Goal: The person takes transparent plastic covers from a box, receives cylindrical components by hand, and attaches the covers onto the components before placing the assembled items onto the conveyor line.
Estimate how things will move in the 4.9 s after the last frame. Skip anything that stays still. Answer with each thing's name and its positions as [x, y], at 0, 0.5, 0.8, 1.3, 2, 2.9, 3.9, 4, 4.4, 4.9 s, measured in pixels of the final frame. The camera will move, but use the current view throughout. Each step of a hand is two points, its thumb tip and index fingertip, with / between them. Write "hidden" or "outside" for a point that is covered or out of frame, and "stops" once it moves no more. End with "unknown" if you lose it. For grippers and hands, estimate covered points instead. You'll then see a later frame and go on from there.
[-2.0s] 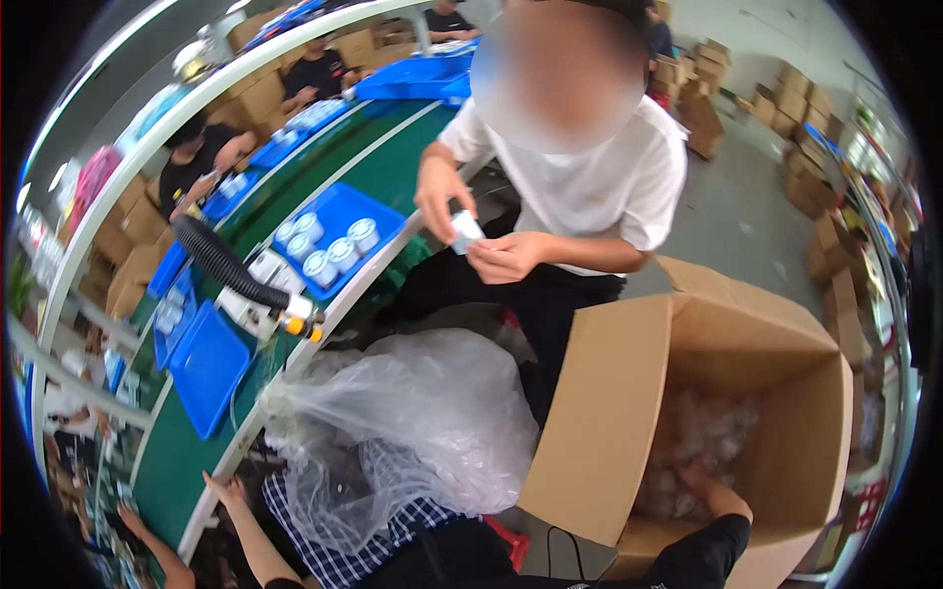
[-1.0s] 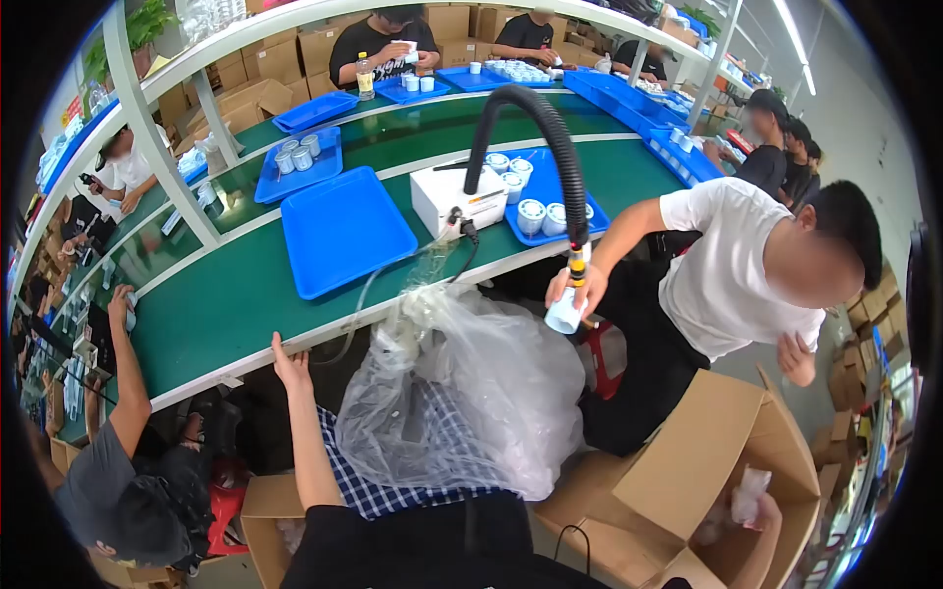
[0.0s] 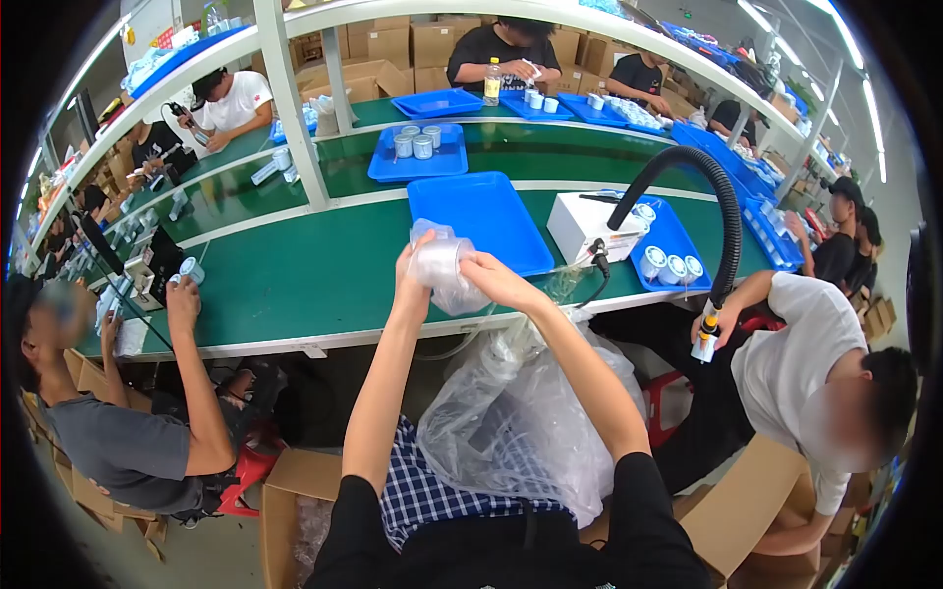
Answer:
transparent plastic cover: [436, 262] [443, 288] [483, 305] [510, 337] [471, 376] [460, 425] [485, 460] [485, 457] [488, 420] [474, 405]
transparent plastic cover: [466, 289] [486, 239] [490, 254] stops
transparent plastic cover in wrapper: [448, 294] [440, 279] [450, 261] stops
pale blue cylindrical component: [637, 224] [637, 224] [637, 224] [637, 224] [637, 224] [653, 210] [703, 344] [709, 354] [683, 350] [517, 417]
left hand: [422, 236]/[436, 234] [445, 282]/[441, 270] [458, 275]/[488, 278] [488, 313]/[516, 316] [456, 362]/[477, 360] [449, 414]/[454, 408] [482, 452]/[485, 446] [480, 447]/[484, 443] [481, 398]/[492, 398] [464, 381]/[475, 387]
right hand: [458, 267]/[444, 271] [496, 248]/[509, 227] [474, 308]/[475, 288] [510, 323]/[508, 318] [543, 415]/[545, 404] [647, 210]/[663, 206] [700, 342]/[695, 329] [705, 346]/[700, 347] [695, 354]/[691, 350] [527, 434]/[506, 405]

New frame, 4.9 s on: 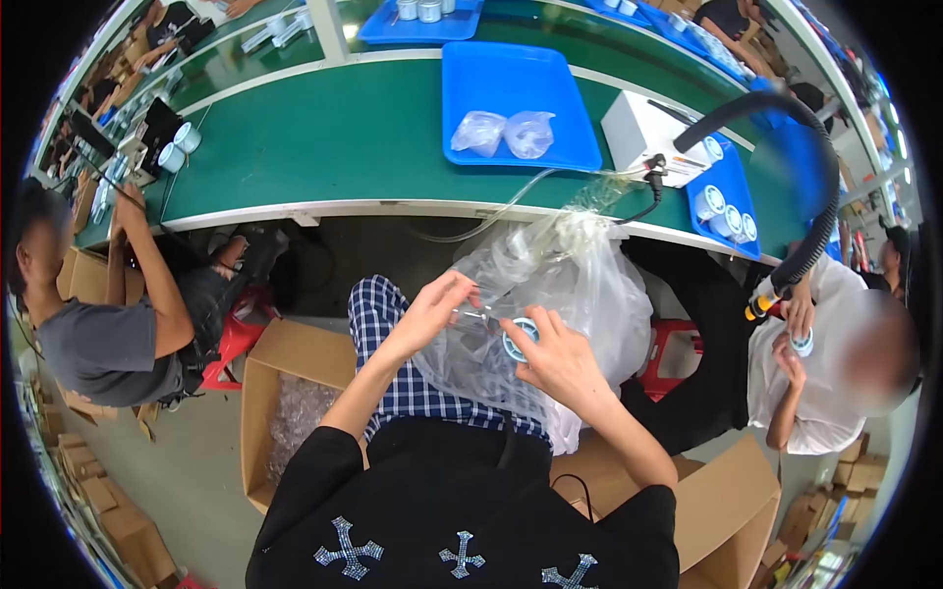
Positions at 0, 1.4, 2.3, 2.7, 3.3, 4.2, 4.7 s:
transparent plastic cover: [471, 312] [513, 302] [521, 338] [511, 330] [524, 342] [506, 334] [514, 319]
pale blue cylindrical component: [519, 339] [527, 308] [522, 347] [512, 339] [527, 348] [512, 332] [519, 317]
left hand: [466, 281]/[478, 290] [517, 366]/[499, 275] [511, 386]/[508, 304] [502, 377]/[493, 304] [523, 384]/[495, 311] [507, 369]/[491, 302] [522, 348]/[496, 301]
right hand: [526, 360]/[509, 322] [519, 346]/[547, 306] [594, 322]/[531, 297] [573, 334]/[522, 295] [610, 317]/[528, 297] [585, 314]/[522, 291] [569, 298]/[524, 281]

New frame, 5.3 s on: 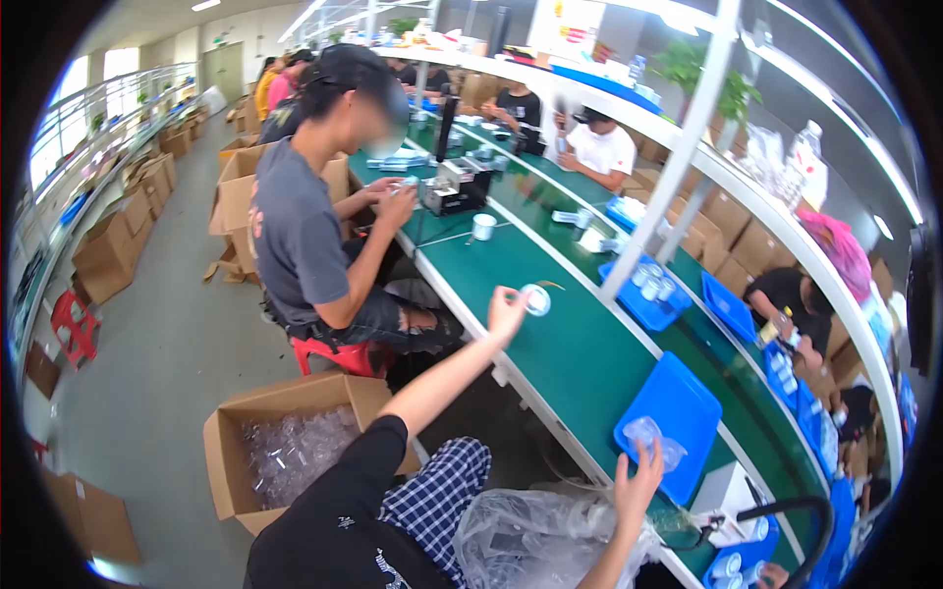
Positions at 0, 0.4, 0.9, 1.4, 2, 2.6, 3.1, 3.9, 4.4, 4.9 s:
transparent plastic cover: [535, 302] [509, 299] stops
transparent plastic cover: [665, 454] [663, 438] [690, 462] [555, 511] [535, 486] [512, 510] [490, 520] [492, 538] [477, 534] [507, 549]
pale blue cylindrical component: [535, 300] [510, 296] stops
pale blue cylindrical component: [759, 529] [759, 529] [759, 529] [759, 529] [759, 529] [759, 529] [775, 527] outside outside outside
left hand: [528, 292]/[515, 293] [505, 274]/[494, 286] [570, 437]/[573, 436] [550, 492]/[565, 505] [527, 462]/[547, 482] [518, 503]/[525, 507] [502, 517]/[502, 516] [499, 537]/[509, 533] [482, 531]/[493, 529] [515, 544]/[525, 541]
right hand: [624, 460]/[642, 441] [657, 435]/[675, 429] [684, 453]/[695, 454] [572, 499]/[565, 510] [548, 564]/[564, 557] [780, 534]/[785, 534] [773, 520]/[781, 534] outside outside outside

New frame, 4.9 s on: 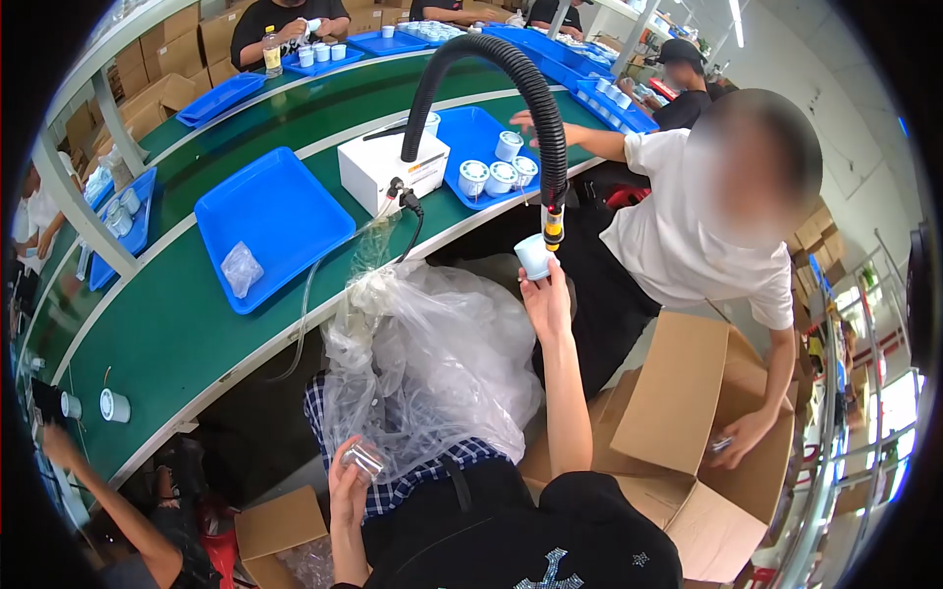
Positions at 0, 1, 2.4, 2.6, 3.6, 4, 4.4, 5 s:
transparent plastic cover: [364, 461] [280, 427] [308, 455] [316, 445] [326, 415] [327, 422] [323, 421] [320, 426]
pale blue cylindrical component: [533, 256] [303, 427] [317, 451] [322, 442] [334, 419] [334, 427] [329, 425] [326, 429]
left hand: [351, 465]/[355, 438] [257, 426]/[278, 400] [350, 495]/[309, 416] [358, 480]/[313, 410] [352, 453]/[291, 406] [349, 463]/[285, 409] [347, 457]/[287, 398] [347, 454]/[290, 403]
right hand: [551, 261]/[543, 255] [348, 452]/[306, 451] [346, 488]/[307, 422] [340, 447]/[311, 411] [372, 445]/[352, 396] [361, 451]/[341, 390] [352, 447]/[337, 390] [357, 442]/[328, 417]

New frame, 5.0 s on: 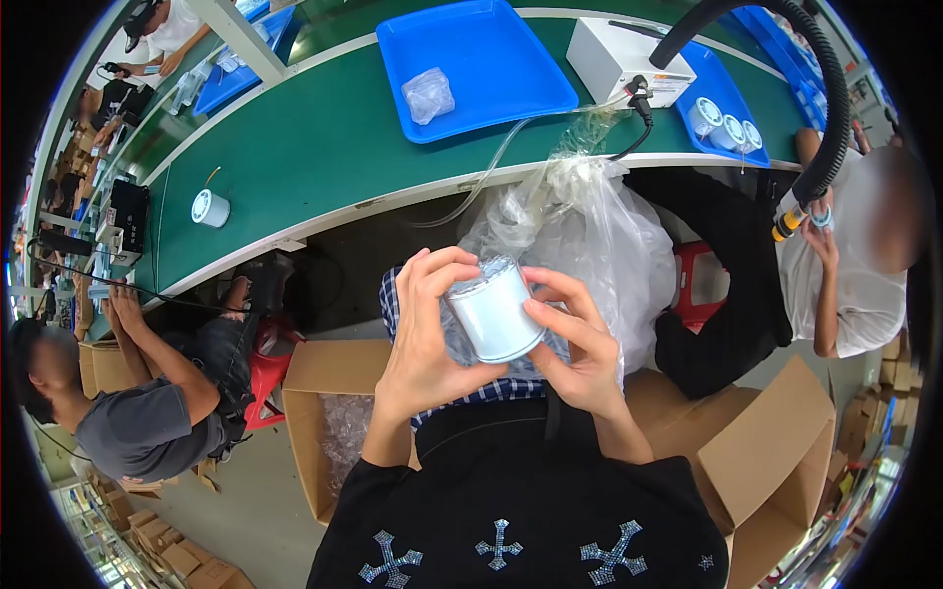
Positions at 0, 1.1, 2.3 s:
transparent plastic cover: [494, 309] [498, 335] [226, 211]
pale blue cylindrical component: [497, 315] [501, 340] [225, 208]
left hand: [501, 351]/[473, 269] [510, 366]/[461, 296] [216, 207]/[217, 221]
right hand: [524, 344]/[520, 306] [582, 337]/[479, 283] [531, 314]/[525, 301]

